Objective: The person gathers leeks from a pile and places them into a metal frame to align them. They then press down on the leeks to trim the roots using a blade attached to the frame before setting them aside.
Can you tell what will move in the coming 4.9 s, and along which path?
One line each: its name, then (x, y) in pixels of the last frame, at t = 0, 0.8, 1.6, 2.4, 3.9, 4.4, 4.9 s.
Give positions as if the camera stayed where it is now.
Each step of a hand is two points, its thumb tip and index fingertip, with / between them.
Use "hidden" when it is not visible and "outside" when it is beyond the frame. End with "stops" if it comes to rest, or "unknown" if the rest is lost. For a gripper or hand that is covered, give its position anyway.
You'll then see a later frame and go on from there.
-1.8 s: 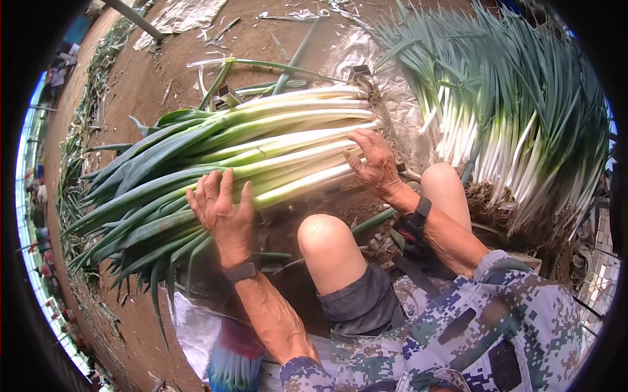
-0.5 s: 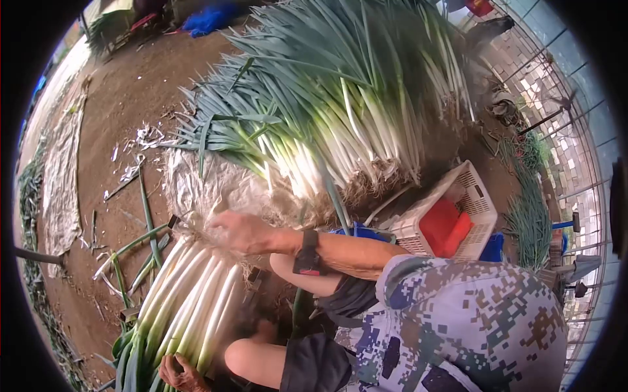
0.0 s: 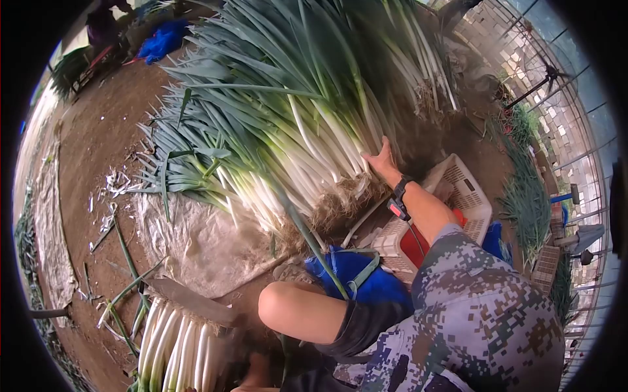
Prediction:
pair of long leeks: (369, 113) (362, 114) (294, 165) outside (171, 378) (169, 385) outside
left hand: (191, 386)/(189, 388) (248, 359)/(242, 359) outside outside outside outside (143, 391)/(134, 390)
right hand: (360, 154)/(381, 136) (366, 149)/(373, 135) (314, 151)/(282, 158) (186, 387)/(163, 377) (164, 353)/(153, 320) (166, 355)/(154, 323) (169, 357)/(155, 327)

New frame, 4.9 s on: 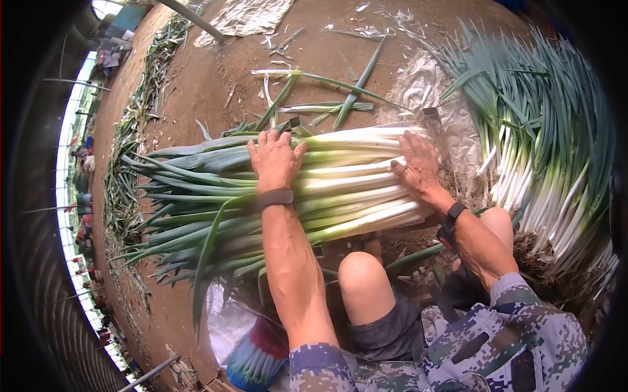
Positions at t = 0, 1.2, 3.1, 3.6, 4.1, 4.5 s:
left hand: (302, 147)/(285, 134) (195, 227)/(193, 215) (286, 198)/(276, 184) (428, 213)/(417, 197) (467, 213)/(455, 197) (540, 238)/(536, 224)
right hand: (391, 165)/(400, 136) (393, 164)/(401, 137) (499, 168)/(506, 148) (569, 237)/(577, 240) (567, 234)/(573, 236) (557, 240)/(562, 236)

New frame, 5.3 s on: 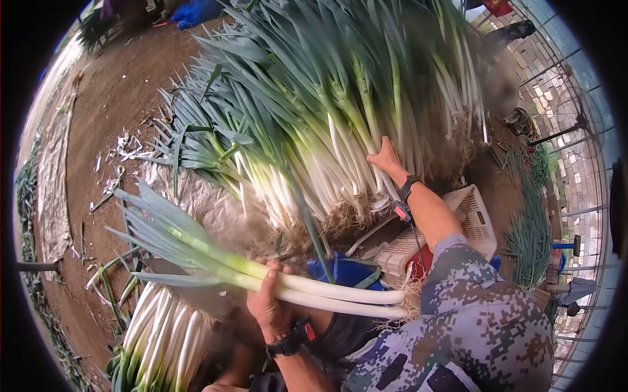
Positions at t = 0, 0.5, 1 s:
bunch of thick leeks: (240, 272) (245, 261) (178, 336)
pair of long leeks: (367, 103) (357, 140) (183, 312)
left hand: (278, 268)/(267, 255) (295, 277)/(291, 270) (222, 355)/(205, 339)
right hand: (371, 154)/(384, 138) (370, 191)/(370, 178) (264, 325)/(240, 302)

